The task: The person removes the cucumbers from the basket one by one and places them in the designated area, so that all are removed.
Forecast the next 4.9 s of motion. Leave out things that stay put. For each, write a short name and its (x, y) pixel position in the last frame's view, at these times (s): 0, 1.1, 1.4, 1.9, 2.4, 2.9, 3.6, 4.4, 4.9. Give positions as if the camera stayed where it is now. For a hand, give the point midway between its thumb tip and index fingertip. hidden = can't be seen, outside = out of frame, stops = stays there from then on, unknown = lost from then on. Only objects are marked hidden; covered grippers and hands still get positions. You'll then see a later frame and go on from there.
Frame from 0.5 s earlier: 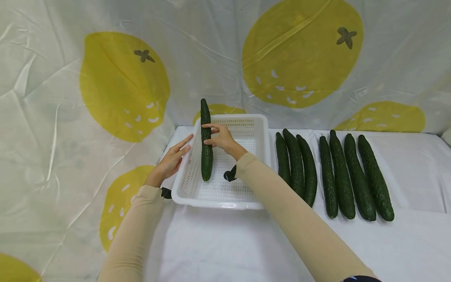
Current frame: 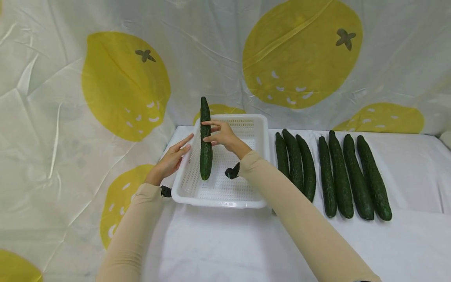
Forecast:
dark green cucumber: (206, 139) (207, 136) (215, 136) (228, 134) (243, 135) (262, 140) (289, 149) (316, 162) (332, 164)
right hand: (197, 131) (198, 125) (205, 124) (220, 122) (236, 123) (257, 128) (284, 137) (310, 149) (328, 152)

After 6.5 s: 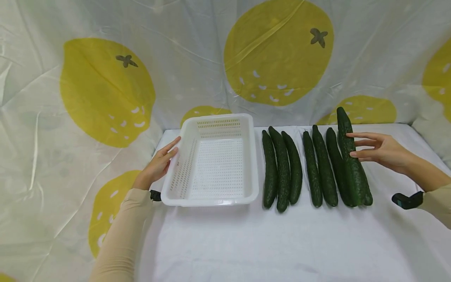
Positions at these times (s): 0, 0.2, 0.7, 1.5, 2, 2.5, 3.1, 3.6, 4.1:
dark green cucumber: (350, 155) (356, 154) (368, 154) (376, 159) (375, 162) (374, 164) stops
right hand: (347, 144) (353, 143) (364, 144) (371, 149) (370, 151) (367, 153) (365, 153) (367, 152) (375, 143)

